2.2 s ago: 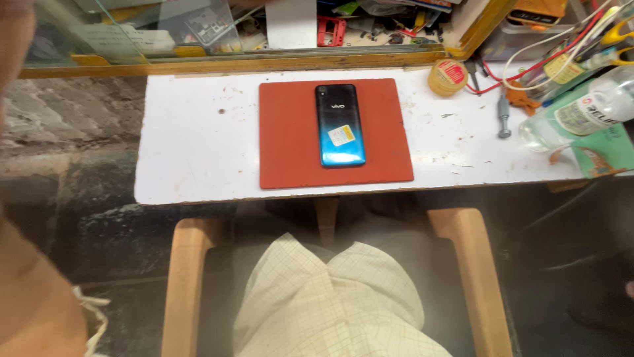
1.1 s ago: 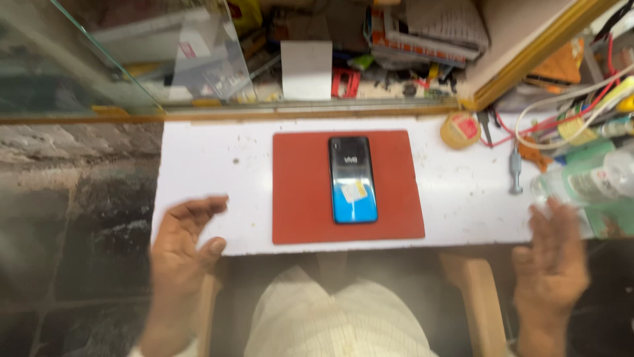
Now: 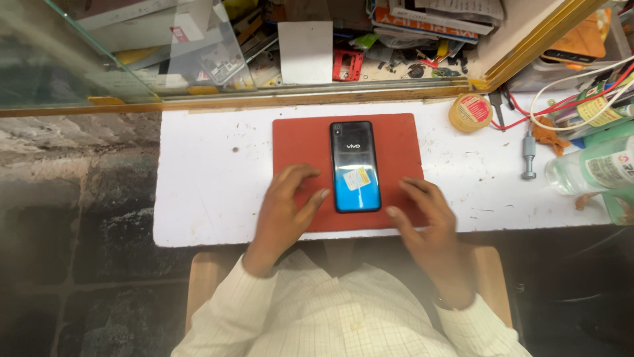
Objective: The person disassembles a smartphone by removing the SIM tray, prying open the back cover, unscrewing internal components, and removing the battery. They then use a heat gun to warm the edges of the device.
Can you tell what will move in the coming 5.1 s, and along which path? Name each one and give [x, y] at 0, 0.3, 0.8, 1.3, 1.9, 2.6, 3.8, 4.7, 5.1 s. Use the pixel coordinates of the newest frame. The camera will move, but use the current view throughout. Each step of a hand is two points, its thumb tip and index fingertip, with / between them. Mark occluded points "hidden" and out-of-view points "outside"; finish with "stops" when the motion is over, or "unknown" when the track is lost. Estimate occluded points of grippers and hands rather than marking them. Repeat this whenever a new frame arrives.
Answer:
black and blue Vivo smartphone: [355, 167] [351, 164] [357, 159] [333, 158] [334, 154] [333, 155] [363, 146] [361, 140] [351, 151]
SIM ejector pin on a cord: hidden hidden hidden hidden hidden hidden [442, 111] [445, 119] [421, 127]
left hand: [326, 195]/[316, 174] [329, 168]/[325, 152] [363, 154]/[347, 139] [343, 134]/[324, 103] [304, 117]/[331, 95] [306, 116]/[330, 91] [353, 109]/[352, 99] [350, 107]/[353, 107] [308, 113]/[350, 97]
right hand: [390, 212]/[402, 183] [326, 204]/[354, 165] [369, 192]/[371, 165] [543, 101]/[530, 80] outside outside [398, 140]/[395, 132] [399, 137]/[401, 127] [374, 152]/[373, 143]

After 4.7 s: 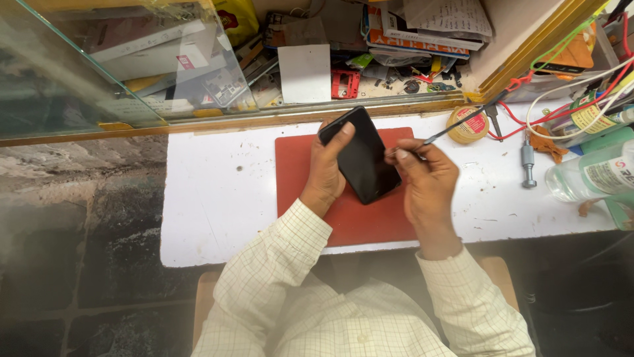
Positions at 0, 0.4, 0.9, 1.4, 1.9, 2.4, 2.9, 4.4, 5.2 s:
black and blue Vivo smartphone: [361, 156] [350, 166] [355, 162] [355, 159] [355, 157] [350, 150] [346, 150] [371, 153] [369, 156]
SIM ejector pin on a cord: [441, 134] [417, 143] [413, 134] [410, 125] [406, 120] [393, 129] [386, 128] [470, 120] [470, 120]
left hand: [348, 125]/[351, 124] [307, 133]/[348, 115] [318, 127]/[339, 131] [323, 128]/[340, 132] [323, 129]/[341, 132] [328, 129]/[342, 132] [325, 129]/[341, 131] [345, 131]/[352, 130] [339, 138]/[340, 143]
right hand: [397, 153]/[398, 143] [373, 167]/[372, 159] [368, 154]/[369, 144] [364, 144]/[366, 135] [359, 137]/[361, 128] [355, 141]/[356, 133] [351, 145]/[348, 139] [356, 186]/[397, 146] [358, 192]/[394, 150]

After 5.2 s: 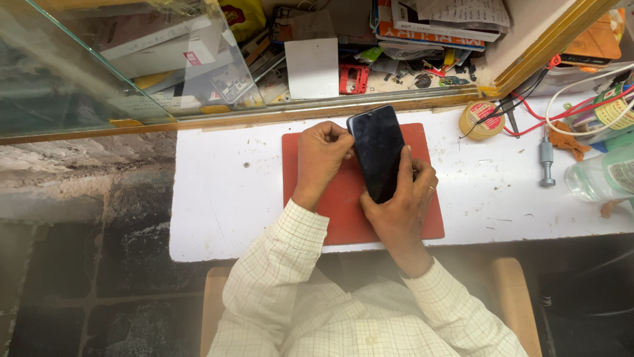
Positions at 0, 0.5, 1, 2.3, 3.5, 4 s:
black and blue Vivo smartphone: [379, 155] [378, 164] [375, 158] [374, 159] [362, 150] [362, 150]
thin metal needle: hidden hidden hidden [387, 179] [357, 157] [357, 157]
left hand: [349, 136]/[350, 141] [338, 117]/[359, 115] [314, 117]/[345, 125] [316, 121]/[350, 128] [319, 124]/[352, 129] [320, 126]/[353, 130]
right hand: [368, 192]/[406, 149] [377, 199]/[388, 156] [478, 183]/[485, 162] [394, 186]/[398, 171] [365, 166]/[364, 159] [367, 166]/[365, 159]

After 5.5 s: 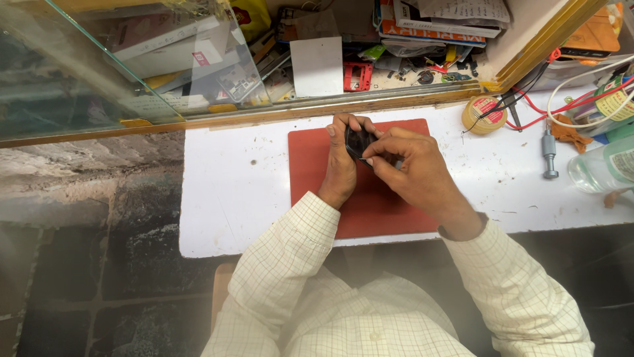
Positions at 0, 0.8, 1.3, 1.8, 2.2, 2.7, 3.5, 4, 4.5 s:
black and blue Vivo smartphone: [363, 147] [368, 147] [368, 148] [369, 147] [369, 148] [368, 148] [386, 172] [386, 169] [366, 146]

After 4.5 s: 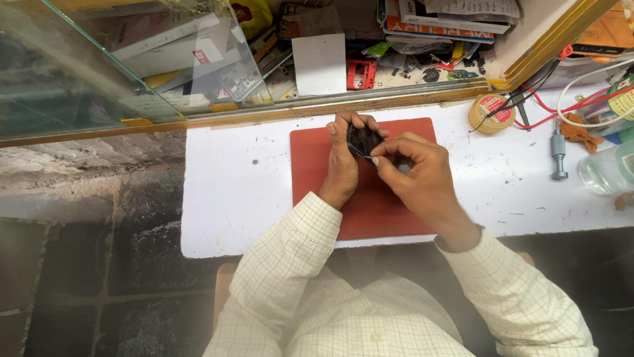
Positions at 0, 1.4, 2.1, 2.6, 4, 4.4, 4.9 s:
black and blue Vivo smartphone: [369, 148] [375, 156] [385, 159] [382, 152] [381, 147] stops
thin metal needle: [369, 158] [366, 163] [455, 147] [455, 160] stops
left hand: [326, 124]/[361, 127] [326, 126]/[361, 129] [321, 119]/[354, 126] [326, 118]/[365, 106] [350, 144]/[351, 146] [347, 143]/[348, 147] [344, 141]/[347, 144]
right hand: [379, 160]/[376, 154] [374, 162]/[370, 158] [455, 145]/[458, 141] [380, 188]/[401, 141] [379, 183]/[417, 137] stops

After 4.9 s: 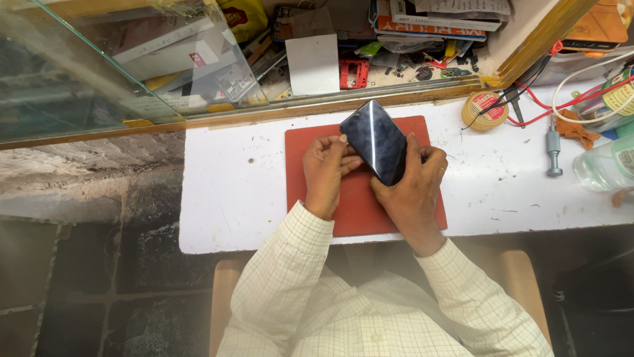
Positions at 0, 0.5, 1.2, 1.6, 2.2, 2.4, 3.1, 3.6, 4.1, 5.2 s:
black and blue Vivo smartphone: [377, 143] [382, 141] [379, 143] [388, 149] [369, 157] [368, 157] [366, 156] [362, 159] [360, 161] [361, 170]
small SIM card tray: [344, 142] [341, 145] [225, 172] [228, 171] [225, 175] stops
left hand: [340, 139]/[343, 142] [330, 145]/[331, 150] [224, 180]/[219, 190] [230, 179]/[218, 193] [340, 157]/[338, 133] [348, 150]/[353, 129] [342, 149]/[352, 136] [333, 144]/[346, 141] [327, 142]/[340, 150] [318, 149]/[333, 166]
right hand: [376, 181]/[412, 135] [378, 178]/[413, 135] [374, 174]/[412, 136] [382, 185]/[395, 153] [359, 190]/[380, 152] [353, 191]/[386, 150] [352, 194]/[389, 147] [354, 197]/[388, 148] [355, 196]/[390, 149] [373, 204]/[396, 152]

